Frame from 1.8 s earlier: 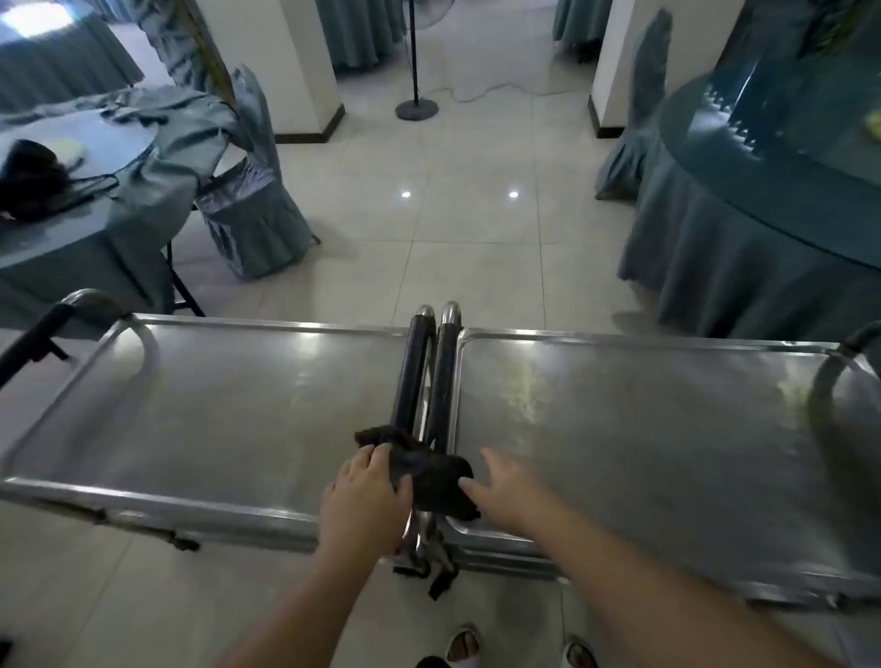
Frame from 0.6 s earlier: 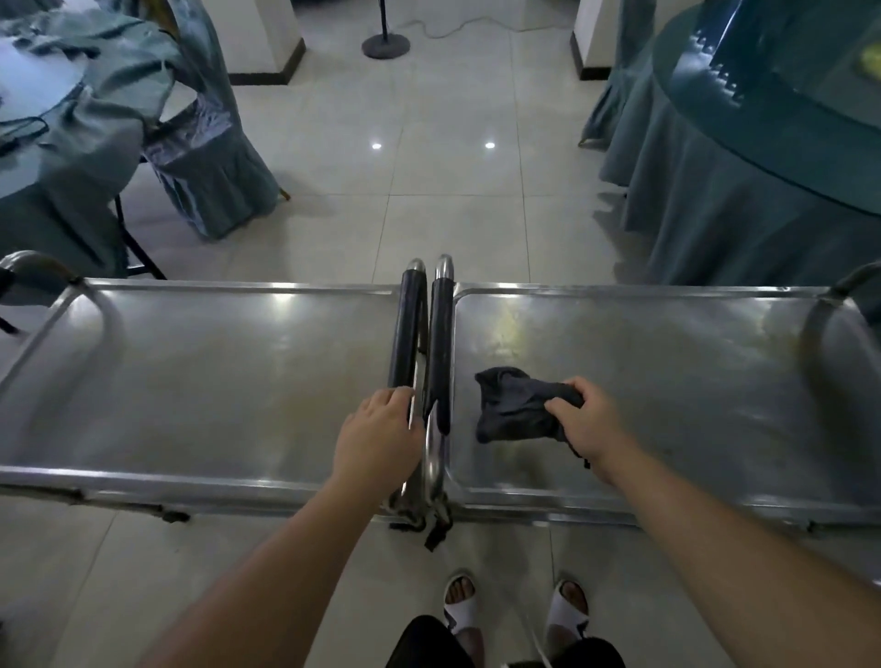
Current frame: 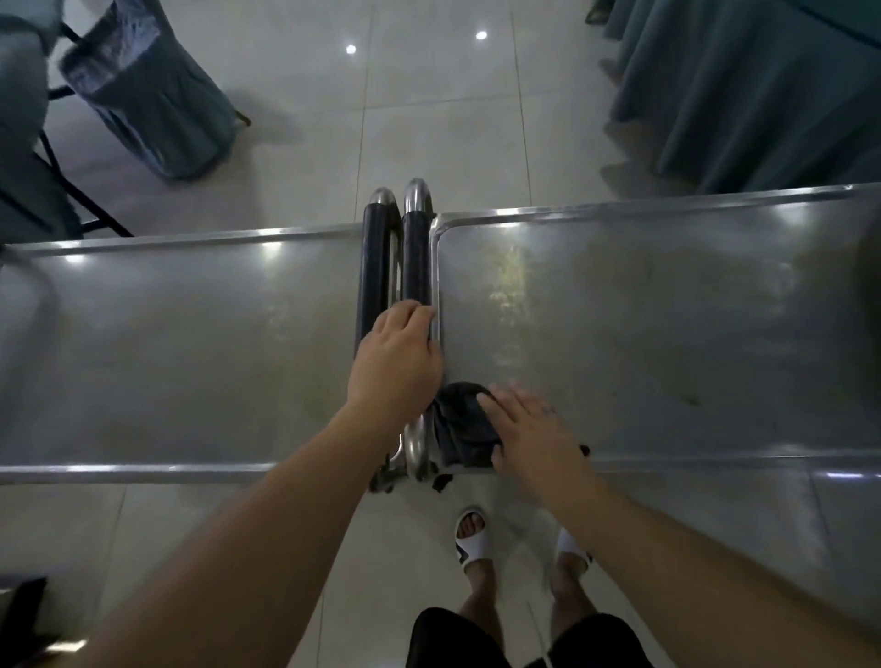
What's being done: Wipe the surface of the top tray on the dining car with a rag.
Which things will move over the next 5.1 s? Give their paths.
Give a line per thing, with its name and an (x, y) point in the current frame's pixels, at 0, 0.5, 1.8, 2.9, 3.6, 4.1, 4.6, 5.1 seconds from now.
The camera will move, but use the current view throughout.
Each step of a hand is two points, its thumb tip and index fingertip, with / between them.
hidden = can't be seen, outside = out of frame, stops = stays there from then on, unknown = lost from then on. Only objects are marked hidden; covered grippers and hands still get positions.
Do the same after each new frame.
dark grey rag: (475, 426) (492, 426) (539, 416) (583, 433) (585, 234) (642, 440) (646, 255) (674, 302)
left hand: (432, 339)/(429, 311) (452, 293)/(421, 258) (448, 296)/(426, 254) (456, 293)/(434, 258) (459, 293)/(435, 258) (464, 293)/(438, 259) (460, 293)/(436, 261) (455, 295)/(432, 260)
right hand: (499, 452)/(485, 400) (453, 450)/(439, 418) (520, 440)/(502, 409) (569, 463)/(545, 432) (573, 247)/(558, 228) (633, 468)/(602, 441) (633, 268)/(615, 252) (661, 318)/(642, 300)

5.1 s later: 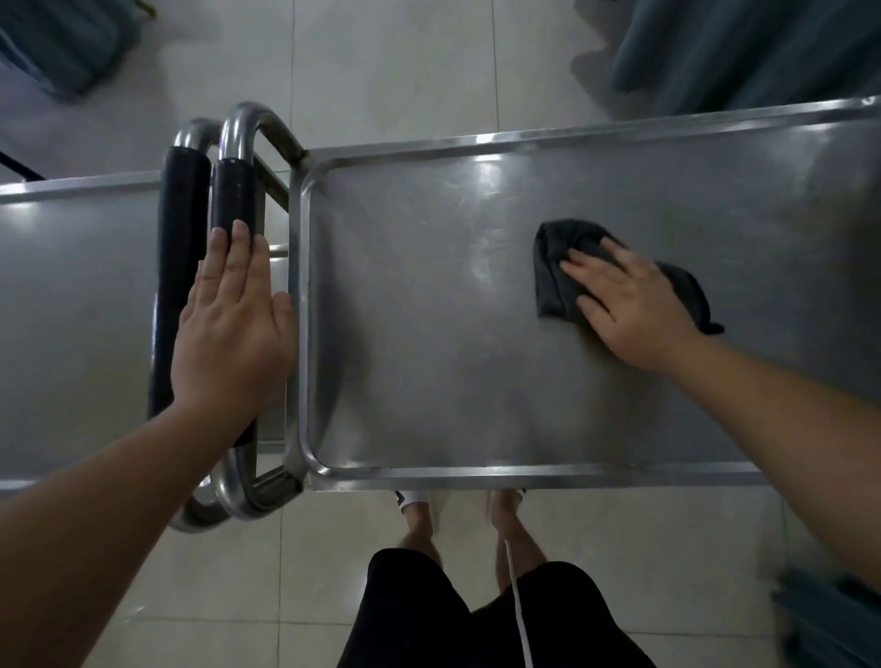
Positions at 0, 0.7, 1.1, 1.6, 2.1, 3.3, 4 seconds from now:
dark grey rag: (603, 275) (390, 438) (469, 401) (541, 336) (377, 352) (520, 210) (324, 247)
right hand: (582, 299)/(567, 269) (351, 468)/(347, 424) (439, 428)/(434, 382) (511, 348)/(549, 318) (355, 376)/(353, 333) (507, 232)/(528, 201) (290, 284)/(286, 244)

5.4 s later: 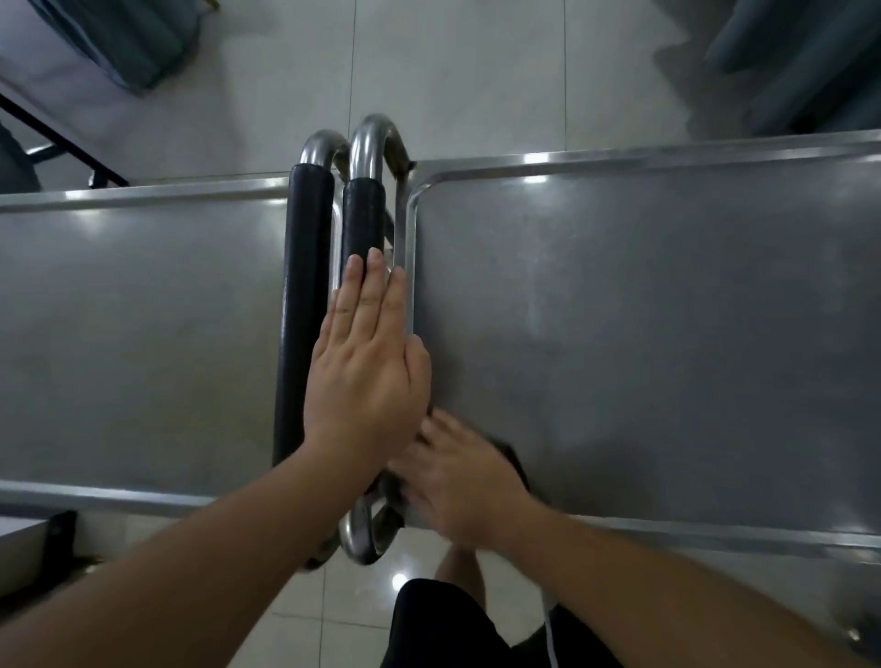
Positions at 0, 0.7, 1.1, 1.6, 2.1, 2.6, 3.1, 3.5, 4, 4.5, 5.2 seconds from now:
dark grey rag: (475, 461) (489, 310) (503, 461) (677, 448) (814, 457) outside outside outside (879, 310) outside (679, 214)
left hand: (408, 331)/(389, 261) (412, 326)/(385, 259) (425, 328)/(391, 260) (488, 388)/(500, 327) (714, 424)/(691, 361) (707, 374)/(672, 323) (692, 375)/(661, 322) (691, 378)/(663, 323) (686, 377)/(657, 322) (680, 379)/(657, 324) (677, 380)/(651, 325)
right hand: (403, 485)/(382, 439) (471, 333)/(476, 288) (490, 497)/(476, 447) (665, 481)/(660, 427) (803, 488)/(794, 431) outside outside outside/(879, 332) (841, 335)/(871, 294) outside (674, 243)/(652, 199)

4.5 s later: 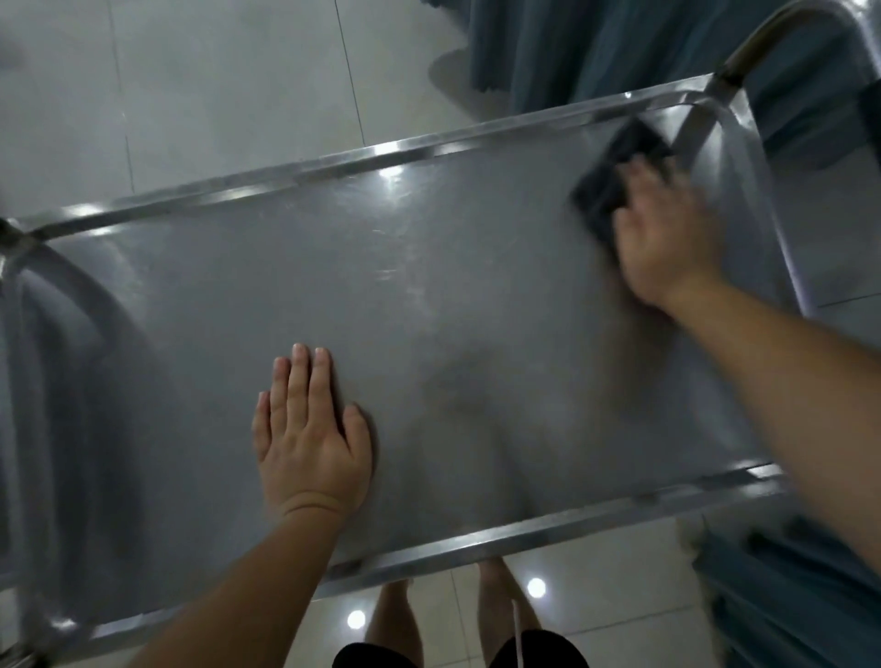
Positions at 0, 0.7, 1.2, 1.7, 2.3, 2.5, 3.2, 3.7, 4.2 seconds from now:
dark grey rag: (626, 186) (301, 236) (592, 123) (306, 169) (654, 109) (683, 147) (731, 319) (657, 189) (645, 360)
right hand: (620, 213)/(630, 172) (296, 268)/(276, 223) (565, 130)/(607, 93) (297, 177)/(296, 146) (653, 109)/(671, 70) (680, 153)/(703, 121) (716, 335)/(738, 295) (649, 204)/(655, 166) (646, 392)/(635, 341)

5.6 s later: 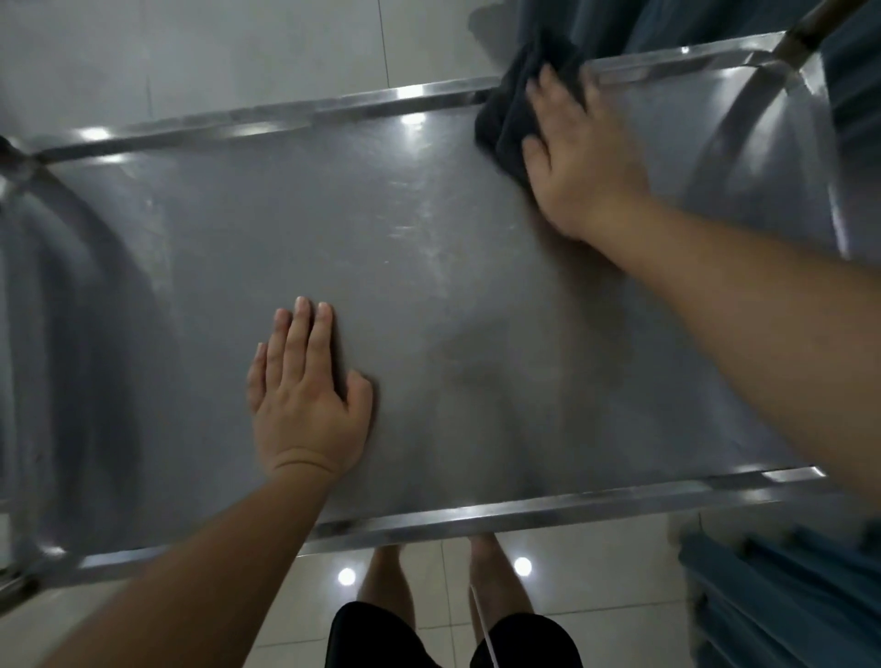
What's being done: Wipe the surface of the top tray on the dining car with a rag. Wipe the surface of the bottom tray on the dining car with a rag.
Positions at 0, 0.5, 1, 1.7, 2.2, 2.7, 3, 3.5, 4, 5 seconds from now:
dark grey rag: (534, 117) (452, 355) (386, 215) (414, 505) (353, 590) outside outside (318, 667) (306, 556) (231, 440)
left hand: (349, 371)/(312, 305) (349, 370)/(313, 307) (344, 363)/(310, 306) (341, 372)/(321, 306) (241, 587)/(253, 508) outside/(183, 640) outside outside/(191, 663) (218, 610)/(210, 563) (178, 477)/(193, 482)
right hand: (523, 140)/(532, 90) (479, 377)/(440, 351) (382, 253)/(376, 203) (407, 556)/(385, 499) (362, 630)/(351, 593) outside outside outside/(314, 642) (282, 555)/(301, 529) (221, 460)/(213, 429)

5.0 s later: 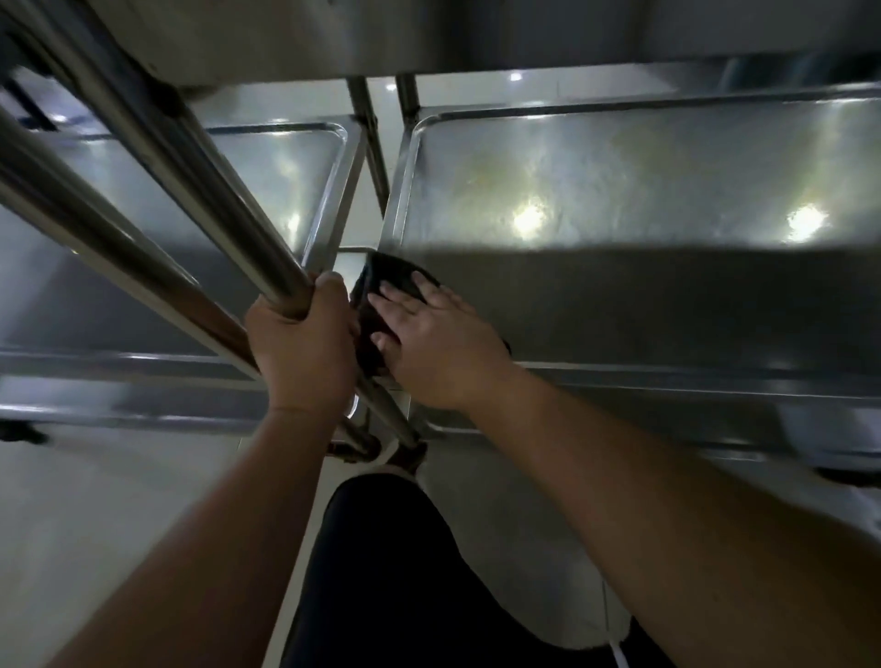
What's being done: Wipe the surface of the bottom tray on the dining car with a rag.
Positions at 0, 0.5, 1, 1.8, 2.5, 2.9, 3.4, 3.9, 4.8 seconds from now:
dark grey rag: (399, 310) (684, 275) (500, 242) (402, 303) (384, 223) (394, 320) (506, 327) (670, 340) outside
left hand: (335, 287)/(343, 323) (335, 285)/(345, 311) (334, 292)/(347, 314) (337, 284)/(337, 315) (335, 282)/(332, 316) (336, 286)/(338, 315) (371, 350)/(335, 328) (596, 359)/(575, 304) (811, 350)/(757, 284)
right hand: (380, 330)/(376, 291) (660, 269)/(684, 256) (495, 253)/(500, 228) (391, 329)/(386, 295) (365, 239)/(367, 217) (383, 346)/(367, 309) (506, 356)/(487, 315) (688, 369)/(647, 338) outside

